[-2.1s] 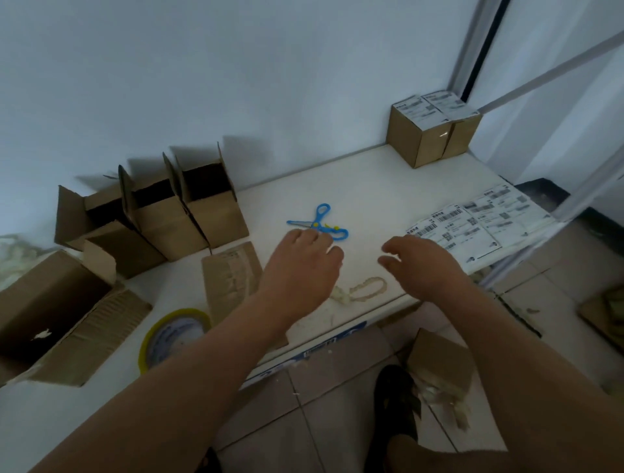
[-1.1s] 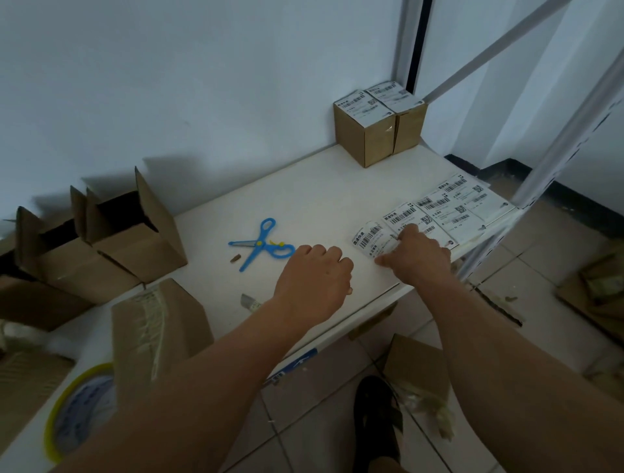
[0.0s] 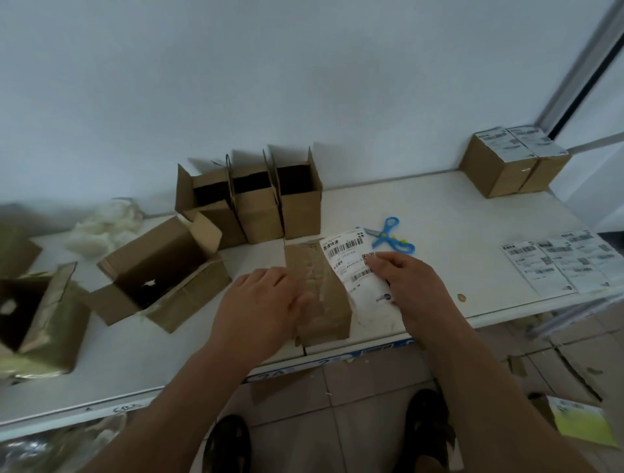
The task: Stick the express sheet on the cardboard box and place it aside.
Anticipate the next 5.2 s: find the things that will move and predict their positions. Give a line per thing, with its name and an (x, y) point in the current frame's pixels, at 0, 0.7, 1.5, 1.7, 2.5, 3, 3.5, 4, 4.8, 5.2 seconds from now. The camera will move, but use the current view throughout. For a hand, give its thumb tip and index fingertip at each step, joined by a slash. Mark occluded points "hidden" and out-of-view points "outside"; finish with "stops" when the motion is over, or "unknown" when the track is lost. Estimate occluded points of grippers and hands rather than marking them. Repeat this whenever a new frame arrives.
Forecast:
white express label: (355, 268) (314, 274) (318, 278) (318, 278) (316, 278) (317, 280) (316, 279) (313, 274) (317, 273) (317, 270)
left hand: (307, 290)/(294, 293) (312, 311)/(294, 277) (314, 313)/(296, 280) (315, 309)/(295, 285) (315, 305)/(294, 295) (315, 305)/(302, 314) (314, 302)/(305, 289) (312, 298)/(308, 287) (319, 318)/(314, 294) (317, 315)/(307, 290)
right hand: (367, 255)/(365, 257) (332, 257)/(332, 261) (334, 263)/(336, 268) (333, 264)/(337, 268) (302, 248)/(321, 220) (287, 245)/(306, 252) (279, 250)/(299, 242) (283, 254)/(315, 220) (302, 260)/(341, 234) (318, 278)/(324, 273)

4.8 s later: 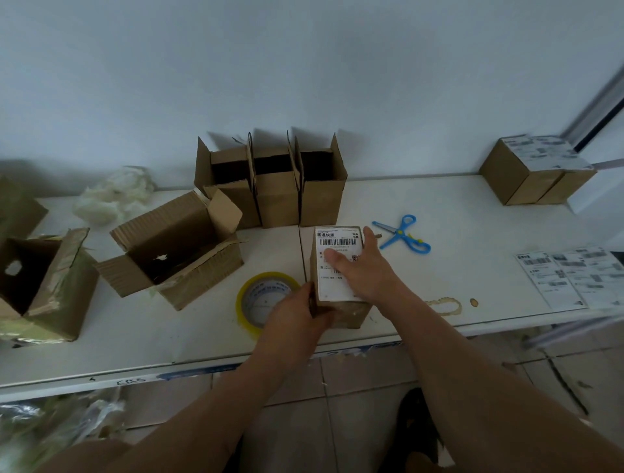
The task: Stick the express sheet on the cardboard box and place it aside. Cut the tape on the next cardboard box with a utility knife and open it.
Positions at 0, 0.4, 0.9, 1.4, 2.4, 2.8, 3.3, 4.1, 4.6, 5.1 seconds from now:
white express label: (339, 263) (341, 261) (366, 239) (486, 162) (502, 157) stops
sealed small cardboard box: (339, 278) (339, 275) (362, 255) (477, 178) (492, 169) stops
left hand: (337, 309)/(333, 284) (334, 306)/(325, 280) (357, 288)/(340, 258) (475, 203)/(455, 193) (494, 188)/(481, 186) (444, 214)/(432, 213) (263, 259)/(256, 250) outside outside outside
right hand: (324, 249)/(362, 226) (338, 269)/(342, 264) (377, 253)/(374, 247) (506, 171)/(497, 170) (515, 160)/(509, 185) (467, 200)/(468, 204) (293, 239)/(294, 236) outside outside outside

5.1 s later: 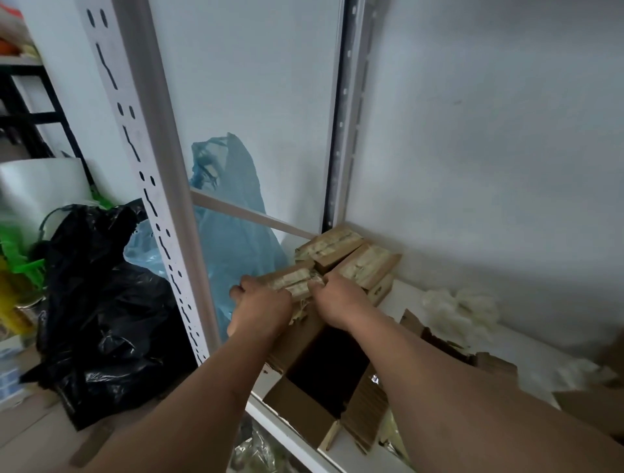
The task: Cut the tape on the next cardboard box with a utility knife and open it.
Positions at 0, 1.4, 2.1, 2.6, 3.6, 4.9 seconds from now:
old box with yellowish tape: (291, 288) outside outside outside outside outside
left hand: (277, 297)/(249, 282) outside outside unknown

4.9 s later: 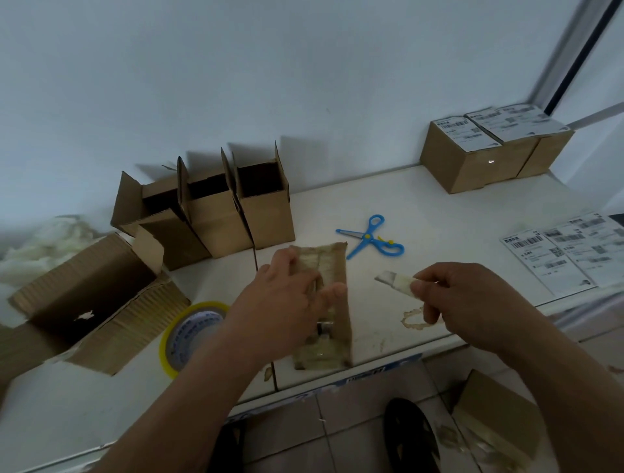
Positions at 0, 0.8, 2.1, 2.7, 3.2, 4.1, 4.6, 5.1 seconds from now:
old box with yellowish tape: (320, 307) (338, 303) (336, 299) (338, 300) (329, 298) (326, 301) (327, 302) (311, 291)
cream utility knife: (403, 284) (414, 283) (403, 309) (406, 316) (364, 268) (392, 285) (405, 292) (396, 304)
left hand: (340, 285)/(323, 281) (348, 320)/(319, 288) (335, 315)/(318, 288) (334, 315)/(316, 287) (311, 308)/(290, 238) (306, 305)/(287, 242) (309, 309)/(289, 244) (309, 294)/(282, 269)
right hand: (413, 278)/(408, 288) (422, 280)/(419, 291) (414, 304)/(416, 329) (413, 313)/(432, 342) (376, 261)/(375, 280) (381, 275)/(359, 274) (419, 286)/(423, 308) (397, 291)/(398, 299)

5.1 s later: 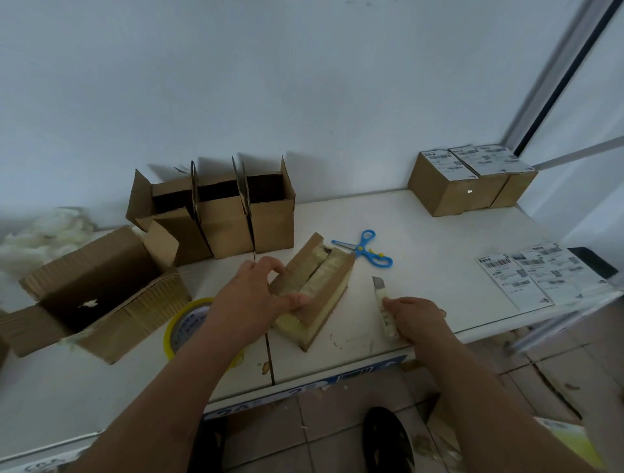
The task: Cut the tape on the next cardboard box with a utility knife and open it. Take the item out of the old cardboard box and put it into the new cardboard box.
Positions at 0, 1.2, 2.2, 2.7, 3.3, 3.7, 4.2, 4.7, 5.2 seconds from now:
old box with yellowish tape: (312, 291) (301, 296) (311, 297) (310, 299) (314, 297) (305, 293) (268, 291) (255, 279) (272, 271)
cream utility knife: (385, 308) (377, 292) (377, 292) (377, 292) (377, 292) (377, 292) (377, 292) (377, 292) hidden
black item with round sticker: hidden hidden (311, 295) (311, 296) (310, 296) (303, 292) (267, 290) (253, 277) hidden
left hand: (311, 293)/(286, 270) (312, 276)/(299, 271) (268, 265)/(282, 264) (295, 270)/(287, 269) (284, 270)/(283, 274) (280, 271)/(279, 277) (240, 266)/(238, 267) (232, 253)/(225, 253) (260, 216)/(258, 217)
right hand: (385, 297)/(386, 306) (325, 270)/(325, 253) (318, 271)/(328, 285) (304, 281)/(332, 261) (342, 269)/(349, 257) (323, 273)/(316, 273) (287, 269)/(283, 266) (275, 254)/(276, 258) (286, 183)/(292, 207)

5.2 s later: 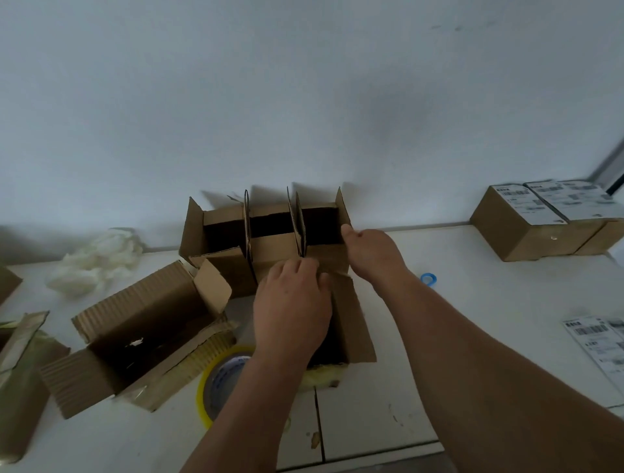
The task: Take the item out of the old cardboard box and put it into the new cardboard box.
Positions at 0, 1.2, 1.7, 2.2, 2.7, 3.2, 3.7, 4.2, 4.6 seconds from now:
old box with yellowish tape: (331, 330) (322, 330) (319, 334) (308, 337) (311, 334) (316, 331) (312, 331) (311, 328) (300, 320)
new open cardboard box: (325, 234) (421, 334) (420, 352) (418, 334) stops
black item with round sticker: hidden hidden hidden (304, 336) (305, 330) (307, 331) (307, 338) (307, 338) (282, 310)
left hand: (322, 266)/(317, 262) (361, 314)/(362, 309) (318, 318)/(317, 298) (283, 332)/(285, 311) (274, 331)/(282, 307) (279, 330)/(286, 304) (277, 329)/(281, 308) (280, 328)/(282, 302) (270, 327)/(271, 301)
right hand: (347, 222)/(348, 246) (481, 340)/(472, 375) (448, 329)/(460, 302) (302, 302)/(307, 303) (292, 274)/(302, 307) (292, 273)/(289, 312) (292, 269)/(304, 302) (307, 318)/(305, 321) (285, 283)/(290, 289)

